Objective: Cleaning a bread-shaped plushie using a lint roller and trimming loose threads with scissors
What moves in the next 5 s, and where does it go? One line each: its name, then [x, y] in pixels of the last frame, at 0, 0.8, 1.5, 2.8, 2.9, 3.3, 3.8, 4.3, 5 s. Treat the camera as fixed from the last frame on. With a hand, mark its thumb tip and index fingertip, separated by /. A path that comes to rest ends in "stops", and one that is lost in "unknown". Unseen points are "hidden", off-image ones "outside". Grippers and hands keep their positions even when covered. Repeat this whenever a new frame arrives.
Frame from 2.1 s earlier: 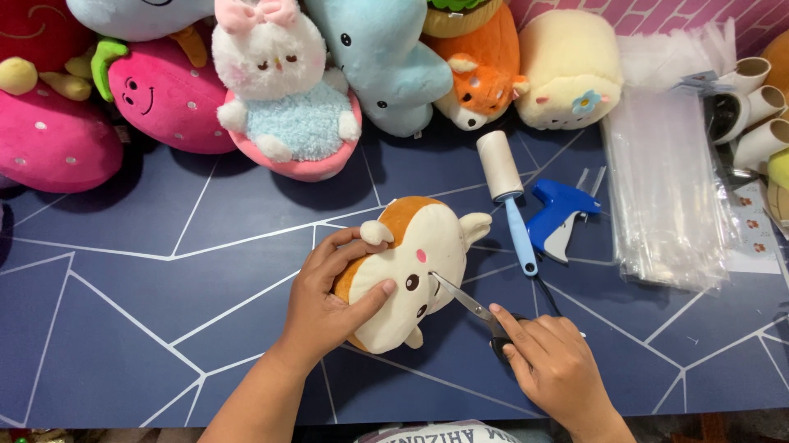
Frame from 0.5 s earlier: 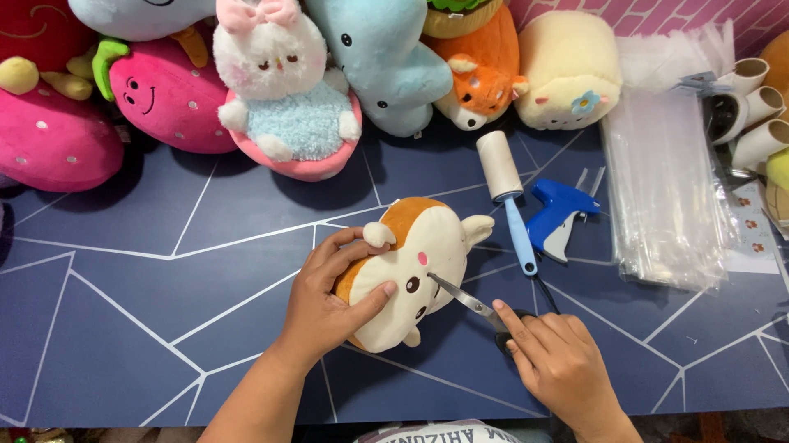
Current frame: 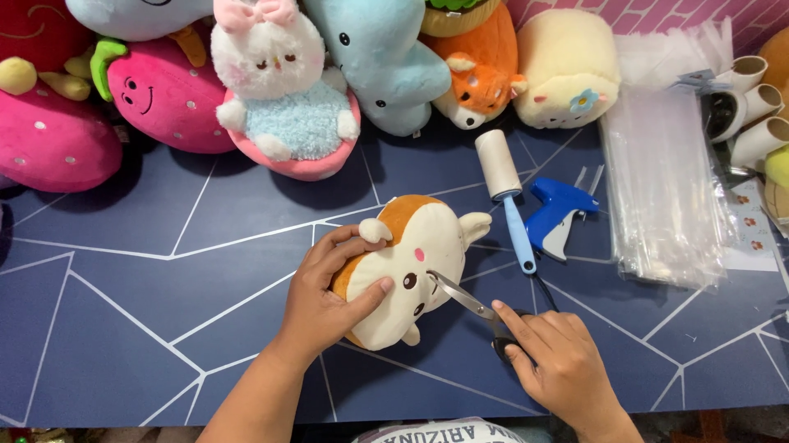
bread-shaped plushie: [402, 271] [404, 271] [403, 271] [401, 270] [401, 270] [403, 267] [402, 264] [408, 274] [375, 267]
black-handled scissors: [488, 315] [485, 312] [485, 314] [502, 312] [537, 312] [497, 230] [536, 215] [510, 214] [475, 255]
left hand: [386, 283]/[383, 247] [388, 286]/[384, 248] [387, 285]/[383, 249] [387, 283]/[381, 246] [385, 282]/[381, 246] [392, 272]/[380, 236] [388, 271]/[373, 232] [397, 321]/[345, 216] [345, 263]/[327, 206]
right hand: [512, 339]/[499, 305] [510, 335]/[495, 303] [506, 341]/[495, 306] [507, 340]/[504, 302] [522, 346]/[518, 308] [486, 260]/[474, 225] [518, 230]/[519, 201] [480, 235]/[488, 207] [461, 280]/[464, 240]

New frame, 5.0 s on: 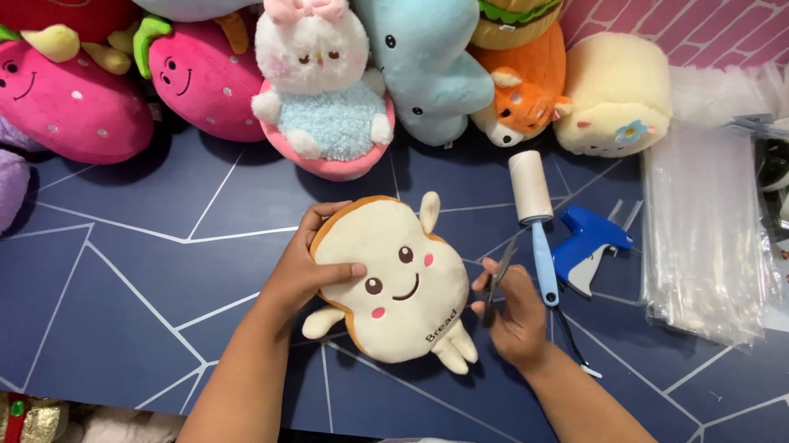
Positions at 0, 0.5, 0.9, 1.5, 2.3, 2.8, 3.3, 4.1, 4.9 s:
bread-shaped plushie: [391, 279] [383, 309] [384, 317] [381, 299] [380, 287] [379, 286] [378, 284] stops
black-handled scissors: [497, 281] [492, 320] [496, 329] [503, 330] [495, 323] [494, 321] [491, 317] stops
left hand: [361, 272]/[349, 209] [345, 265]/[360, 218] [342, 262]/[367, 214] [340, 259]/[353, 205] [335, 261]/[339, 200] [337, 264]/[337, 199] stops
right hand: [478, 304]/[488, 263] [517, 332]/[499, 304] [525, 346]/[504, 312] [528, 353]/[512, 314] [520, 344]/[503, 309] [522, 340]/[503, 308] [518, 337]/[499, 305] stops

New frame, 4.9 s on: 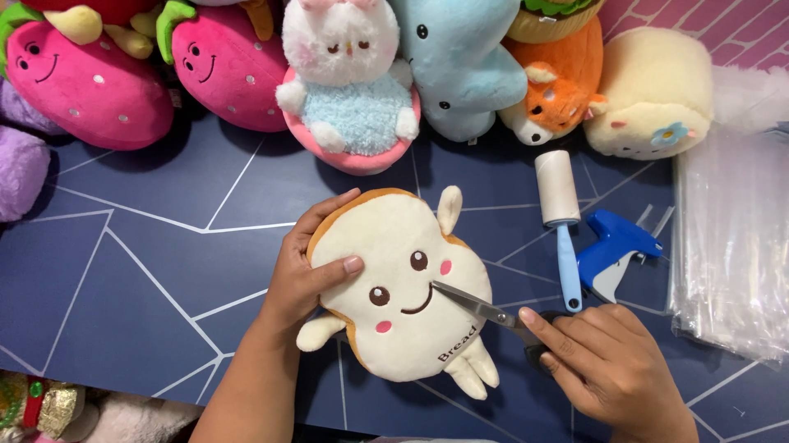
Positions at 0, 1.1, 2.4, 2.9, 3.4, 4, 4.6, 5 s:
bread-shaped plushie: [399, 284] [397, 280] [398, 282] [397, 283] [397, 282] [395, 271] [410, 261] [419, 268]
black-handled scissors: [517, 324] [515, 312] [514, 318] [515, 318] [515, 319] [585, 278] [591, 264] [568, 246]
left hand: [360, 262]/[356, 195] [360, 261]/[352, 194] [360, 263]/[354, 195] [360, 266]/[353, 196] [360, 268]/[354, 196] [360, 258]/[348, 192] [385, 245]/[365, 190] [393, 262]/[377, 195]
right hand: [545, 344]/[528, 312] [546, 333]/[527, 306] [544, 336]/[526, 307] [545, 335]/[526, 306] [550, 335]/[525, 309] [576, 303]/[598, 272] [569, 280]/[572, 248] [533, 268]/[553, 235]

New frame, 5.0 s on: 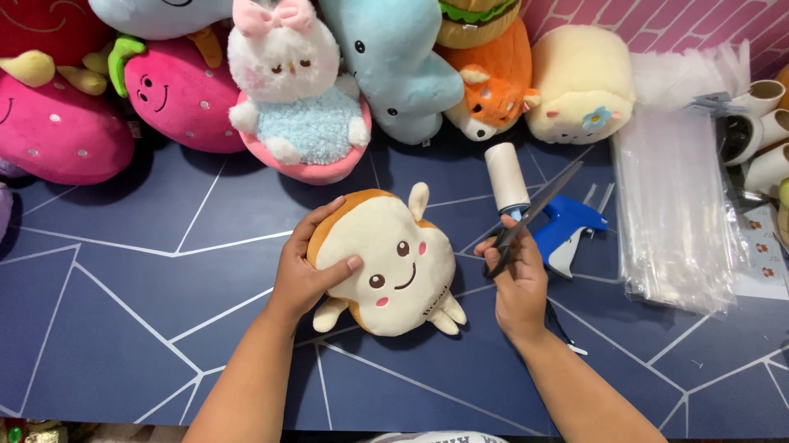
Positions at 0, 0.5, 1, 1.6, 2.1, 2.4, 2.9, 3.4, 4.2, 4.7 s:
bread-shaped plushie: [383, 262] [380, 260] [368, 254] [367, 254] [368, 255] [369, 257] stops
black-handled scissors: [519, 226] [492, 250] [446, 276] [432, 270] [437, 267] [431, 272] [436, 271] [432, 270] [447, 258] [440, 258]
left hand: [358, 259]/[338, 199] [357, 270]/[335, 206] [337, 242]/[324, 196] [339, 242]/[323, 195] [344, 248]/[327, 200] [350, 258]/[333, 207] [353, 263]/[336, 210] [354, 265]/[337, 211] stops
right hand: [491, 251]/[505, 218] [473, 265]/[496, 232] [457, 286]/[449, 257] [443, 286]/[438, 260] [444, 288]/[442, 255] [446, 290]/[440, 262] [452, 286]/[443, 261] [453, 280]/[442, 261] [453, 279]/[452, 249] [450, 279]/[447, 253]

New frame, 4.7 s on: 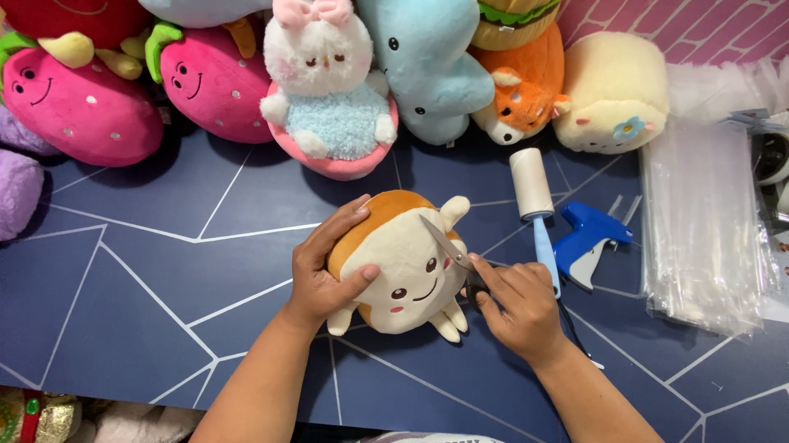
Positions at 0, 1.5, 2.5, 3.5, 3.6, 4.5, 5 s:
bread-shaped plushie: [397, 261] [394, 257] [393, 257] [391, 253] [388, 251] stops
black-handled scissors: [464, 262] [454, 280] [441, 280] [440, 288] [446, 292] [451, 281] [446, 293]
left hand: [379, 269]/[363, 210] [362, 248]/[361, 201] [354, 246]/[361, 202] [343, 223]/[348, 192] [338, 219]/[345, 189] [328, 209]/[337, 183] [328, 207]/[337, 182]
right hand: [472, 284]/[471, 257] [461, 296]/[460, 265] [452, 302]/[449, 271] [459, 294]/[448, 275] [465, 294]/[454, 274] [474, 285]/[456, 271] [466, 299]/[449, 279]

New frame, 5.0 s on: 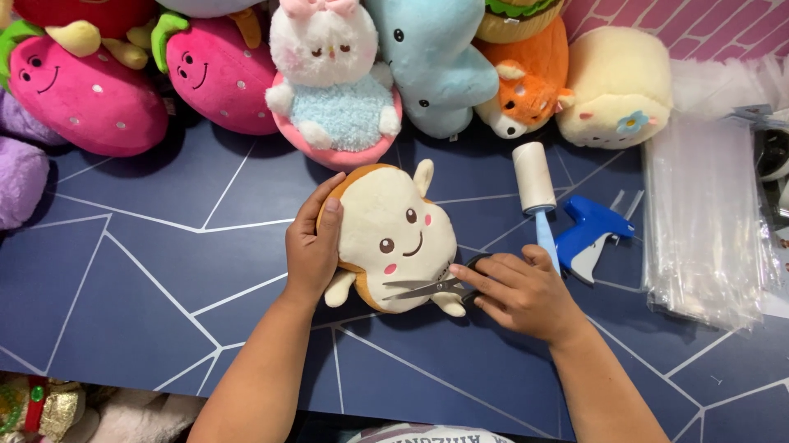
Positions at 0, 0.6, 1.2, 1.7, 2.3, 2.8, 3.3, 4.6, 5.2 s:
bread-shaped plushie: [388, 237] [388, 238] [386, 238] [385, 238] [381, 237] [380, 236] [381, 236] [387, 250] [402, 264]
black-handled scissors: [448, 284] [447, 285] [471, 271] [456, 268] [465, 258] [466, 258] [478, 246] [494, 240] [486, 246]
left hand: [331, 198]/[339, 173] [332, 198]/[339, 173] [327, 198]/[336, 170] [324, 199]/[335, 173] [321, 199]/[331, 174] [321, 201]/[330, 174] [320, 201]/[329, 173] [323, 215]/[333, 182] [343, 229]/[354, 204]
right hand: [467, 291]/[451, 271] [472, 282]/[454, 272] [487, 276]/[474, 253] [474, 272]/[458, 257] [478, 279]/[470, 246] [481, 271]/[470, 246] [487, 268]/[482, 237] [499, 259]/[499, 245] [354, 351]/[331, 299]

